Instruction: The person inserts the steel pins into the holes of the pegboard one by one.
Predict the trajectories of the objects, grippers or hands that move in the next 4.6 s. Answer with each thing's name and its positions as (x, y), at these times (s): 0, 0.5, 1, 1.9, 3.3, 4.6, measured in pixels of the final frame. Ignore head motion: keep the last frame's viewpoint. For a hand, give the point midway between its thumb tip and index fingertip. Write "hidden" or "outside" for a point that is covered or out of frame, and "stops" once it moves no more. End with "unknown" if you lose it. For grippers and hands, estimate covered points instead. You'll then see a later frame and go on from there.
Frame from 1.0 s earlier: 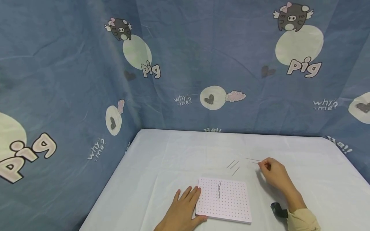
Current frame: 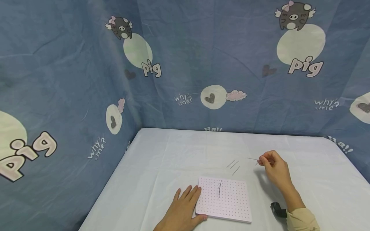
thin steel pin: (258, 162) (256, 161) (250, 161) (230, 177) (219, 195) (219, 198)
right hand: (255, 156) (251, 155) (245, 156) (225, 174) (214, 195) (214, 197)

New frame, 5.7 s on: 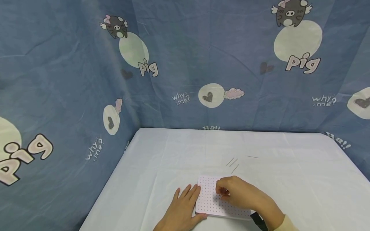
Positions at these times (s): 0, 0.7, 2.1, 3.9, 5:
right hand: (214, 197) (232, 169) (251, 156) stops

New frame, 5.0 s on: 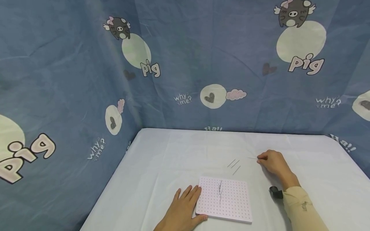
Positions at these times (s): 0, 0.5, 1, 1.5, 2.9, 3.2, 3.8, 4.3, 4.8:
thin steel pin: (253, 158) (253, 159) (253, 160) (253, 161) (251, 150) (253, 155) (247, 159) (236, 169) (225, 186)
right hand: (252, 159) (252, 161) (252, 162) (252, 161) (252, 150) (251, 149) (245, 151) (234, 163) (220, 179)

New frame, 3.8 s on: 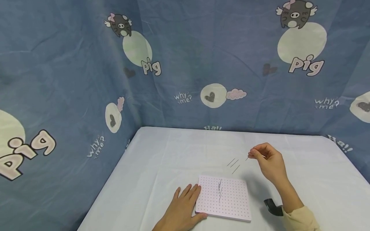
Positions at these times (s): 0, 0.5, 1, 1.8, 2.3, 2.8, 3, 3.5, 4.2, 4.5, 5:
thin steel pin: (247, 158) (237, 168) (225, 185) (220, 195) (219, 197) (219, 198) stops
right hand: (245, 150) (234, 162) (221, 178) (215, 192) (214, 195) (214, 197) stops

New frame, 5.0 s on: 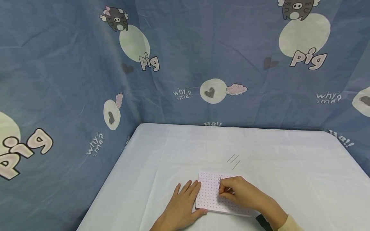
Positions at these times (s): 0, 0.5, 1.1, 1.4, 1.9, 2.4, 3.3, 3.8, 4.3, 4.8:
right hand: (215, 196) (222, 185) (242, 163) (241, 161) (236, 161) (235, 161) (232, 163) (234, 163) (234, 161) (237, 159)

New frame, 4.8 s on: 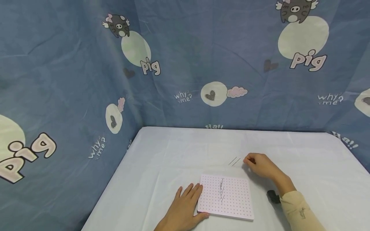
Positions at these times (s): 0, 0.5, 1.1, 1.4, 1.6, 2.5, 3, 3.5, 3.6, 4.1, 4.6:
thin steel pin: (242, 165) (242, 162) (237, 164) (233, 167) (232, 170) (224, 192) (221, 198) (219, 201) (219, 201) (219, 204) (219, 204)
right hand: (238, 162) (240, 161) (232, 158) (228, 160) (227, 163) (219, 188) (216, 195) (215, 200) (215, 200) (215, 204) (215, 205)

